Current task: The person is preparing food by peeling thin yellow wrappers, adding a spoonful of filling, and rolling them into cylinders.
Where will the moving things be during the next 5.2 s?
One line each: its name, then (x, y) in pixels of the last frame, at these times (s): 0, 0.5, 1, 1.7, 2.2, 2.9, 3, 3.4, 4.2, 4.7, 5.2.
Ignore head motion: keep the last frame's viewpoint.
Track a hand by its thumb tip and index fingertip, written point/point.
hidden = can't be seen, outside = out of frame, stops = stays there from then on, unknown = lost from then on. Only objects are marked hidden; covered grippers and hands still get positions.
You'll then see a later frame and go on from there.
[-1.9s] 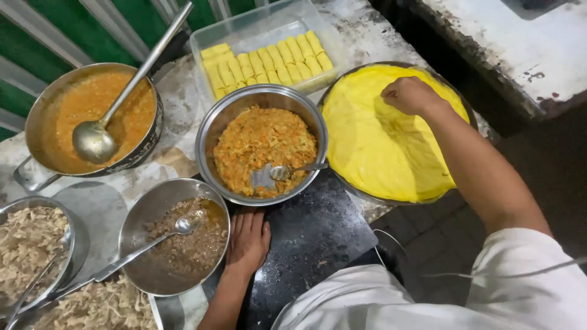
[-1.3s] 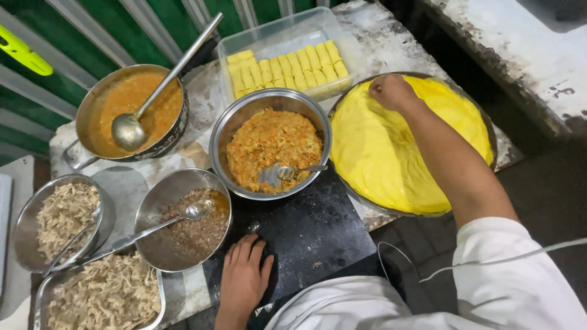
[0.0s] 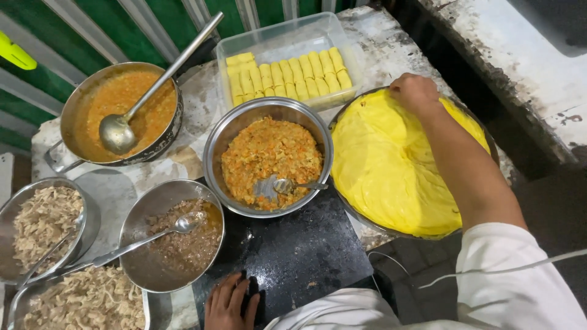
thin yellow wrapper: hidden hidden hidden hidden hidden hidden hidden hidden (415, 121) (387, 111) (353, 121)
left hand: (257, 295)/(248, 280) (256, 294)/(247, 282) (258, 292)/(249, 278) (259, 293)/(251, 280) (259, 292)/(251, 279) (258, 292)/(250, 280) (259, 292)/(251, 279) (259, 294)/(251, 282) (259, 295)/(252, 282) (260, 297)/(252, 283) (273, 305)/(267, 276)
right hand: (394, 92)/(391, 92) (395, 91)/(396, 95) (409, 94)/(409, 96) (408, 92)/(411, 96) (401, 91)/(403, 93) (441, 86)/(435, 89) (434, 98)/(435, 101) (423, 104)/(433, 108) (396, 107)/(423, 92) (388, 93)/(389, 89) (367, 96)/(363, 85)

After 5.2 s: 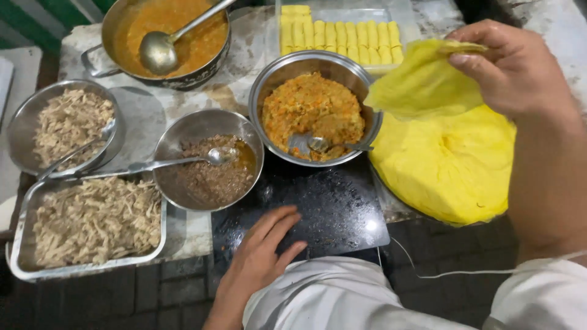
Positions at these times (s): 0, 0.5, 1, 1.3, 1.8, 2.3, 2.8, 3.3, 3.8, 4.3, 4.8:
thin yellow wrapper: (424, 82) (337, 229) (289, 220) (280, 209) (288, 203) stops
metal spoon coated with vegetable filling: (334, 146) (334, 146) (334, 146) (334, 146) (332, 144) (324, 100) (322, 123) (337, 146) (337, 161) (315, 219) (318, 204)
portion of orange vegetable filling: hidden hidden hidden hidden hidden hidden hidden (323, 152) (321, 165) (297, 209) (298, 218)
left hand: (302, 242)/(300, 216) (324, 242)/(324, 228) (265, 223)/(261, 209) (258, 239)/(237, 219) (270, 244)/(263, 228) (267, 231)/(261, 221) (266, 229)/(261, 220) (266, 228)/(262, 219) (264, 230)/(261, 217) (299, 222)/(299, 209) (294, 223)/(296, 213)
right hand: (452, 57)/(450, 45) (355, 204)/(329, 213) (278, 188)/(273, 186) (295, 206)/(287, 192) (342, 147)/(358, 143) (363, 116)/(344, 99) (359, 129)/(328, 120) (349, 137)/(343, 142) (367, 161)/(353, 156) (333, 229)/(321, 219) (340, 212)/(335, 210)

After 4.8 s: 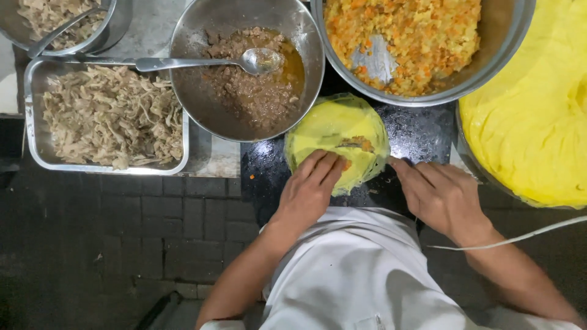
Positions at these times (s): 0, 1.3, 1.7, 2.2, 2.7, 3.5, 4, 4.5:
metal spoon coated with vegetable filling: (372, 150) (385, 160) (465, 55) (417, 74) stops
portion of orange vegetable filling: (345, 164) (341, 163) (337, 164) (327, 166) (334, 168) stops
left hand: (339, 170)/(344, 158) (337, 166)/(340, 160) (329, 163)/(330, 162) (315, 174)/(317, 170) (330, 173)/(329, 164) (332, 175)/(328, 166) (322, 170)/(321, 161) (317, 171)/(322, 169)
right hand: (401, 169)/(395, 164) (422, 170)/(417, 164) (496, 86)/(494, 76) (330, 184)/(324, 147) (337, 177)/(333, 155) (348, 173)/(344, 161) (362, 162)/(360, 161) (519, 55)/(547, 63)

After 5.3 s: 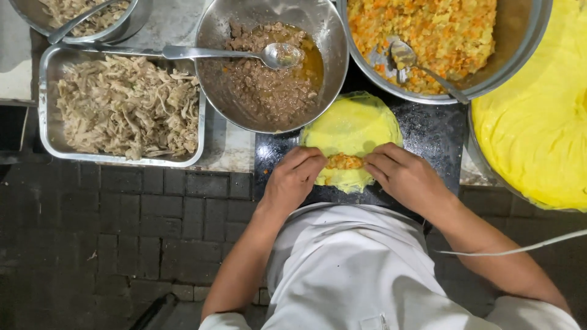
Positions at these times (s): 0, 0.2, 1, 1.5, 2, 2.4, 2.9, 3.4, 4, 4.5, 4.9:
long shiny metal spoon: (236, 54) (236, 54) (236, 54) (236, 54) (236, 54) (223, 54) (223, 35) (239, 66) stops
left hand: (324, 161)/(329, 162) (319, 159)/(324, 161) (349, 167)/(351, 160) (364, 165)/(361, 164) (338, 165)/(336, 166) (308, 156)/(305, 159) (299, 151)/(289, 144) (295, 147)/(287, 147) stops
right hand: (367, 166)/(366, 159) (391, 160)/(388, 154) (363, 162)/(361, 159) (384, 168)/(386, 155) (490, 45)/(472, 39) (261, 109)/(247, 100) (266, 96)/(261, 88) (274, 121)/(284, 118) (270, 132)/(279, 130) (287, 123)/(284, 130) (275, 124)/(274, 132)

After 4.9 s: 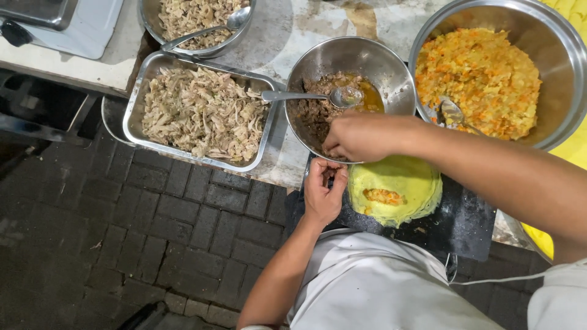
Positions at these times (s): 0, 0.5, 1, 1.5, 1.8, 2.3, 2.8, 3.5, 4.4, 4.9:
pinch of brown minced meat: hidden (377, 141) (385, 187) (390, 187) (390, 188) (390, 190) (393, 189) (390, 190) (389, 191) (394, 192)
left hand: (343, 172)/(337, 170) (347, 177)/(344, 173) (380, 190)/(381, 182) (375, 188)/(380, 184) (392, 190)/(392, 185) (377, 191)/(388, 186) (385, 189)/(390, 179) (373, 192)/(384, 189) (361, 190)/(373, 187) (374, 193)/(380, 190)
right hand: (336, 149)/(330, 156) (388, 143)/(372, 141) (378, 194)/(377, 182) (404, 198)/(399, 185) (401, 196)/(396, 193) (398, 195)/(392, 185) (407, 198)/(403, 190) (404, 200)/(399, 189) (422, 195)/(417, 184) (418, 197)/(412, 186)

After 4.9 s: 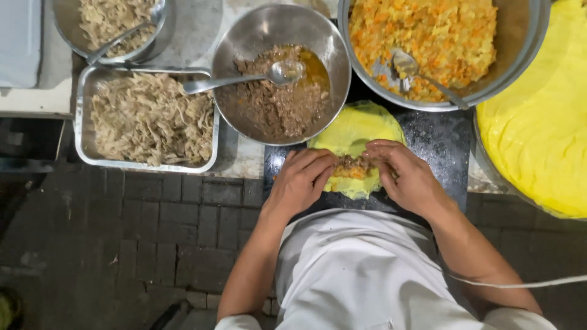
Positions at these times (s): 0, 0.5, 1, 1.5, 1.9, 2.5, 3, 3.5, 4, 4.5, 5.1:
thin yellow wrapper: (356, 148) (356, 148) (356, 148) (356, 145) (356, 145) (357, 136) (365, 137) (358, 136) (357, 137) (355, 130) (358, 130)
left hand: (332, 167)/(337, 162) (328, 163)/(340, 162) (336, 194)/(332, 185) (349, 192)/(340, 180) (349, 182)/(341, 180) (339, 140)/(338, 134) (335, 144)/(339, 144) (332, 162)/(340, 148) (313, 158)/(310, 156) (354, 165)/(357, 159) (350, 160)/(359, 150)
right hand: (380, 162)/(370, 152) (375, 166)/(374, 155) (381, 171)/(376, 156) (351, 190)/(354, 183) (354, 191)/(356, 181) (360, 151)/(360, 145) (343, 179)/(341, 159) (352, 168)/(357, 136) (396, 173)/(399, 170) (357, 175)/(350, 161) (359, 164)/(357, 134)

